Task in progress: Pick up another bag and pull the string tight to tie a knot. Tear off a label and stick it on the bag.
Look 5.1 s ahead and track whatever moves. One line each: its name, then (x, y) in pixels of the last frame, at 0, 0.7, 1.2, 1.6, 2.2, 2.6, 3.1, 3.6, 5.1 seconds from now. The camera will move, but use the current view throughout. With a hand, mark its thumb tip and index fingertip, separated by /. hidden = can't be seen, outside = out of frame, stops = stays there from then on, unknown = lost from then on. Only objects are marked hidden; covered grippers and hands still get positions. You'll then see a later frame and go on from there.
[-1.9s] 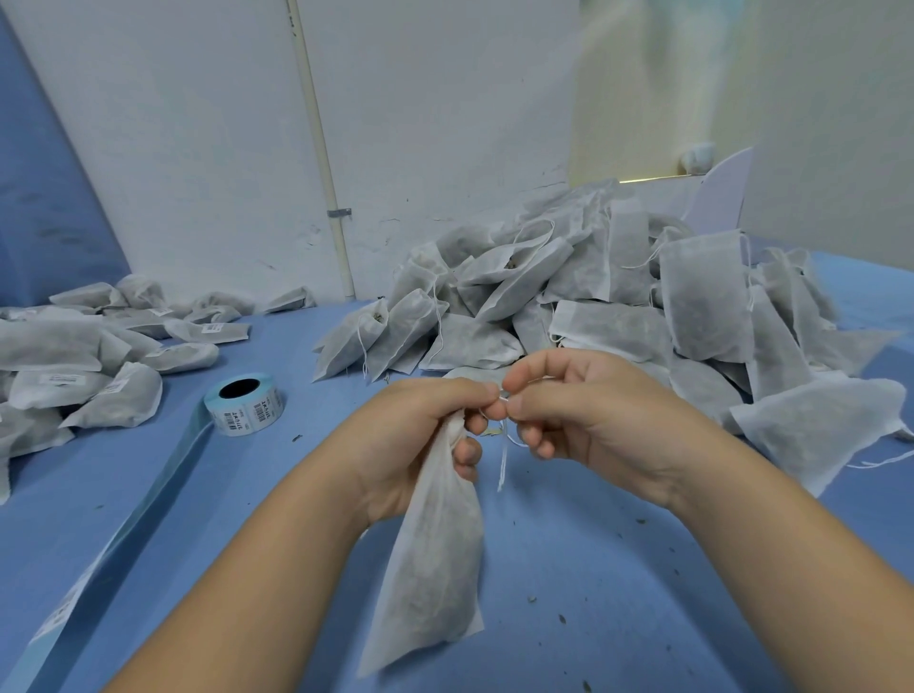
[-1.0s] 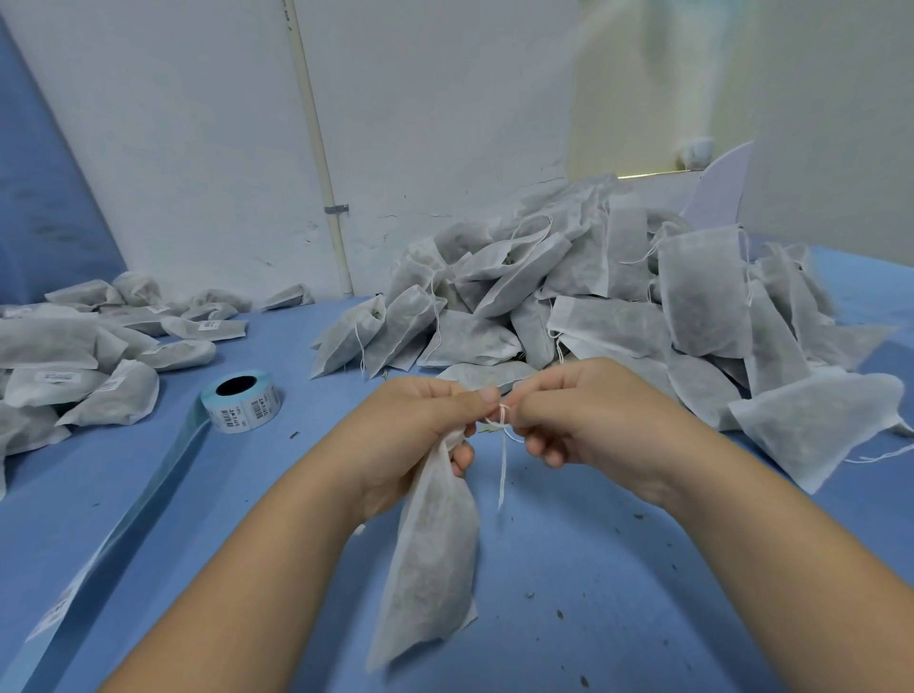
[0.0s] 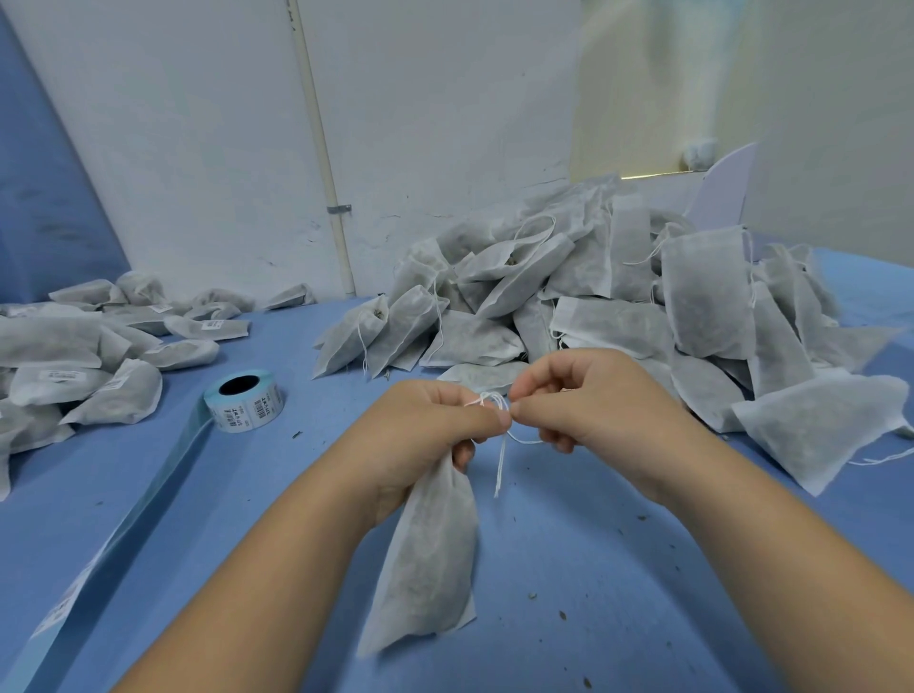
white drawstring sachet bag: (428, 554) (427, 559) (393, 549) (400, 541) (406, 554) (449, 478) (443, 439) (430, 399) outside
blue backing strip of the label roll: (121, 537) (121, 537) (121, 537) (121, 537) (121, 537) (121, 537) (121, 537) (121, 537) (48, 654)
left hand: (519, 423)/(502, 432) (519, 422)/(494, 447) (453, 420)/(455, 436) (450, 463)/(467, 465) (449, 513)/(445, 531) (447, 418)/(450, 442) (443, 397)/(460, 407) (455, 407)/(459, 409) outside
right hand: (510, 412)/(509, 406) (509, 414)/(514, 427) (538, 405)/(548, 420) (558, 376)/(559, 394) (585, 346)/(581, 367) (529, 357)/(534, 378) (469, 443)/(475, 453) (468, 429)/(439, 408) (140, 551)/(132, 544)

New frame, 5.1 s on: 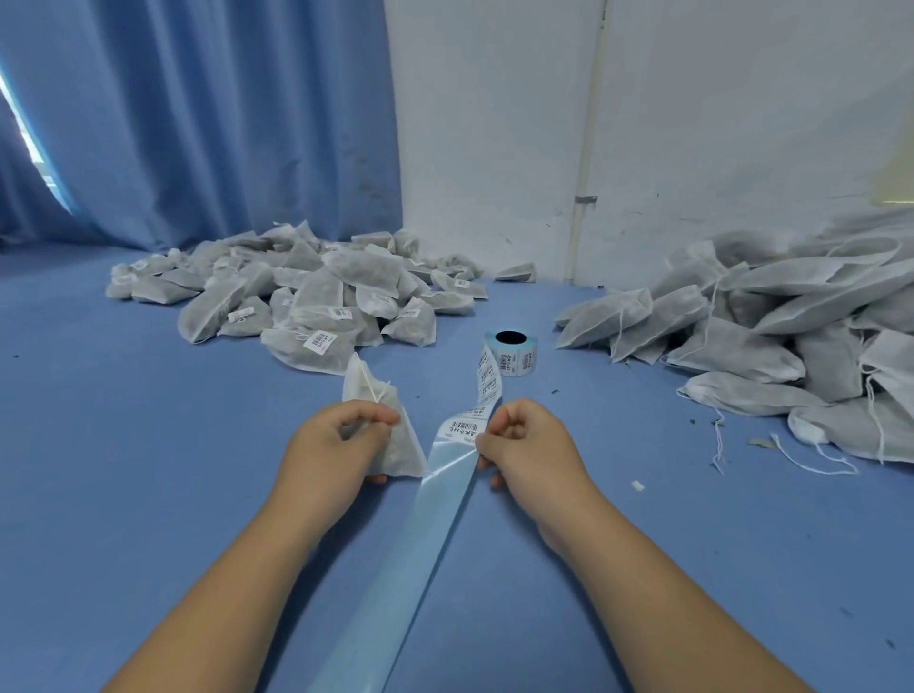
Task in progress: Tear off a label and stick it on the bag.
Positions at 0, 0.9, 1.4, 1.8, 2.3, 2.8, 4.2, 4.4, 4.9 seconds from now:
white drawstring sachet bag: (380, 421) (414, 403) (429, 402) (431, 403) (432, 404) (419, 403) (736, 418) (739, 428) (733, 422)
white barcode label: (461, 427) (447, 430) (457, 436) (457, 433) (461, 432) (488, 424) (845, 396) (810, 406) (782, 409)
blue backing strip of the label roll: (446, 483) (430, 486) (432, 499) (431, 502) (433, 501) (436, 481) (451, 429) stops
left hand: (378, 421)/(396, 416) (431, 439)/(436, 445) (438, 445)/(451, 444) (437, 447)/(451, 446) (436, 448)/(451, 448) (419, 440)/(435, 446) (727, 432)/(731, 426) (743, 443)/(725, 411) (765, 442)/(707, 378)
right hand: (483, 439)/(487, 432) (464, 443)/(461, 434) (448, 434)/(453, 438) (452, 437)/(453, 450) (462, 441)/(460, 453) (508, 423)/(510, 438) (877, 406)/(850, 403) (837, 412)/(827, 415) (794, 423)/(798, 430)

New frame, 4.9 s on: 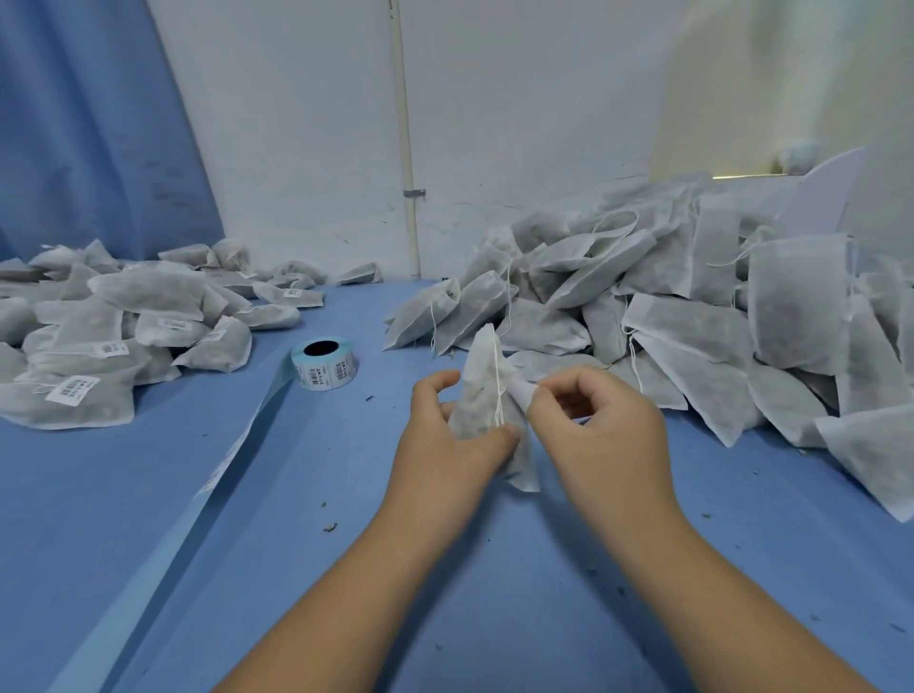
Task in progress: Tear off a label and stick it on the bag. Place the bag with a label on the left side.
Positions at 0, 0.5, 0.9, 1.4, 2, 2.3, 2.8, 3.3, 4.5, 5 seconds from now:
white drawstring sachet bag: (491, 407) (485, 400) (483, 396) (494, 419) (511, 419) (515, 415) (493, 428) (439, 422) (257, 274) (257, 274)
white barcode label: (520, 389) (496, 400) (492, 392) (494, 413) (510, 414) (513, 409) (492, 420) (422, 399) hidden hidden
left hand: (518, 421)/(467, 367) (516, 422)/(476, 377) (487, 408)/(476, 376) (482, 406)/(474, 388) (515, 410)/(496, 387) (512, 428)/(497, 386) (476, 400)/(479, 399) (393, 417)/(397, 375) (328, 318)/(334, 320) (458, 376)/(470, 368)
right hand: (534, 399)/(531, 407) (508, 421)/(492, 413) (502, 432)/(477, 407) (503, 401)/(518, 382) (515, 385)/(511, 407) (519, 381)/(513, 406) (503, 403)/(482, 405) (418, 411)/(409, 411) (374, 329)/(369, 333) (507, 384)/(494, 384)

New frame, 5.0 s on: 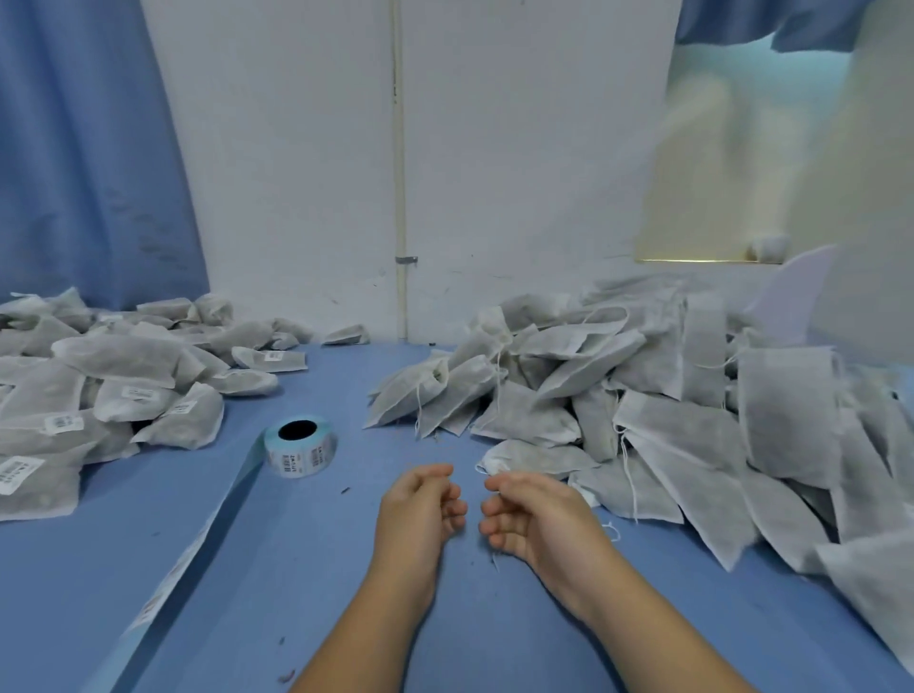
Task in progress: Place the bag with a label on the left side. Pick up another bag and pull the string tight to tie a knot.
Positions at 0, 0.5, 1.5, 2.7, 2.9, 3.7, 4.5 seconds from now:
white drawstring sachet bag: (407, 391) (404, 390) (498, 480) (528, 519) (517, 519) (524, 528) (593, 600)
left hand: (443, 475)/(456, 467) (414, 465)/(420, 463) (487, 461)/(480, 431) (584, 531)/(540, 439) (577, 533)/(522, 429) (533, 545)/(558, 482) (684, 509)/(634, 420)
right hand: (495, 490)/(482, 490) (432, 395)/(433, 350) (562, 464)/(548, 482) (569, 487)/(570, 466) (564, 501)/(556, 502) (611, 494)/(650, 522) (648, 445)/(652, 476)

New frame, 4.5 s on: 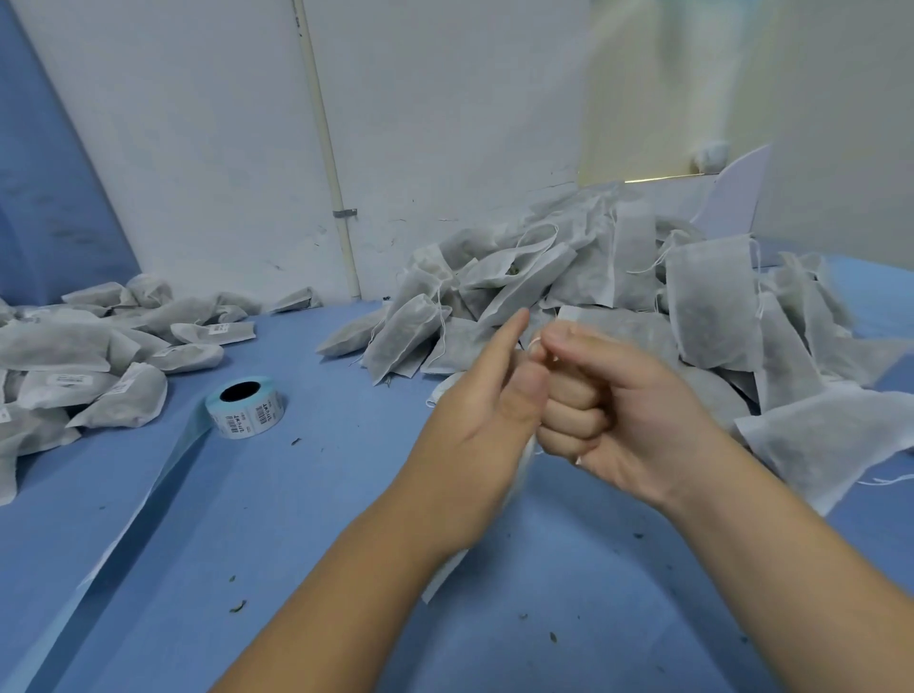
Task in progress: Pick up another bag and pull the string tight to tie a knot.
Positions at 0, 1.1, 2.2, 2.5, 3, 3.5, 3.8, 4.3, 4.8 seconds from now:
white drawstring sachet bag: (507, 486) (400, 556) (423, 552) (430, 550) (448, 578) (446, 606) (449, 611) (450, 611) (426, 599)
left hand: (552, 372)/(538, 315) (423, 349)/(464, 345) (496, 429)/(518, 462) (462, 396)/(479, 422) (449, 403)/(453, 425) (472, 446)/(471, 481) (472, 454)/(474, 483) (478, 453)/(494, 472) (484, 432)/(492, 452)
right hand: (544, 333)/(546, 360) (473, 388)/(470, 409) (502, 396)/(505, 415) (477, 408)/(473, 434) (469, 411)/(460, 418) (477, 450)/(478, 460) (483, 460)/(480, 468) (497, 463)/(491, 474) (512, 459)/(502, 463)

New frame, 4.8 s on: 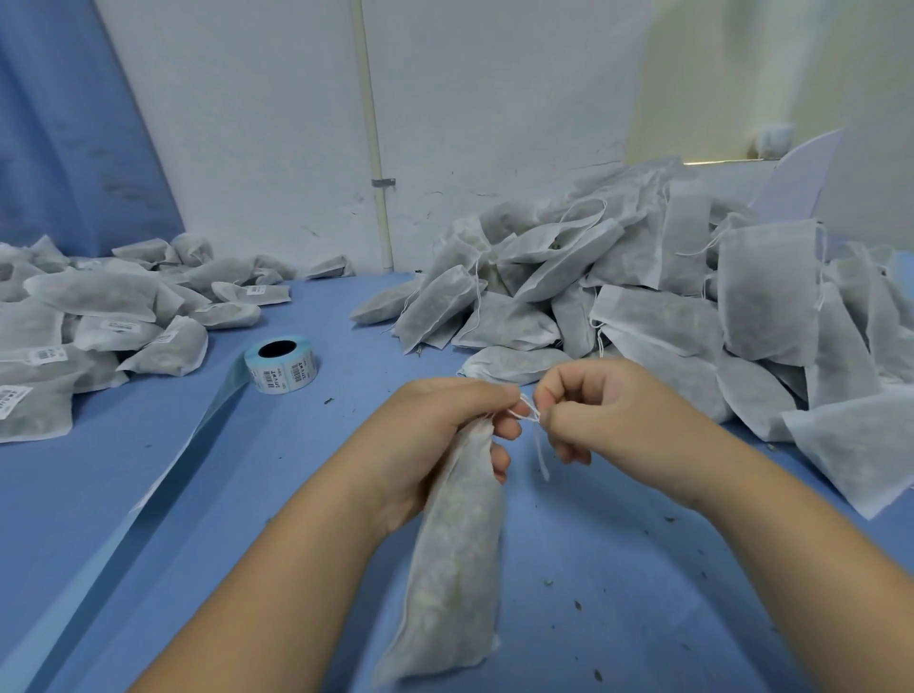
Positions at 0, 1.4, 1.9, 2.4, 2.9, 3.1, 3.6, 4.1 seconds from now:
white drawstring sachet bag: (457, 554) (463, 565) (456, 560) (451, 557) (453, 566) (454, 569) stops
left hand: (523, 399)/(532, 419) (535, 408)/(513, 447) (512, 403)/(521, 430) (525, 408)/(517, 428) (518, 413)/(518, 440) (523, 417)/(513, 445) (520, 417)/(509, 440) (526, 430)/(512, 456)
right hand: (551, 427)/(540, 431) (516, 404)/(510, 419) (529, 379)/(519, 391) (503, 411)/(508, 411) (519, 409)/(500, 415) (521, 417)/(504, 430) (516, 423)/(503, 424) (522, 429)/(515, 438)

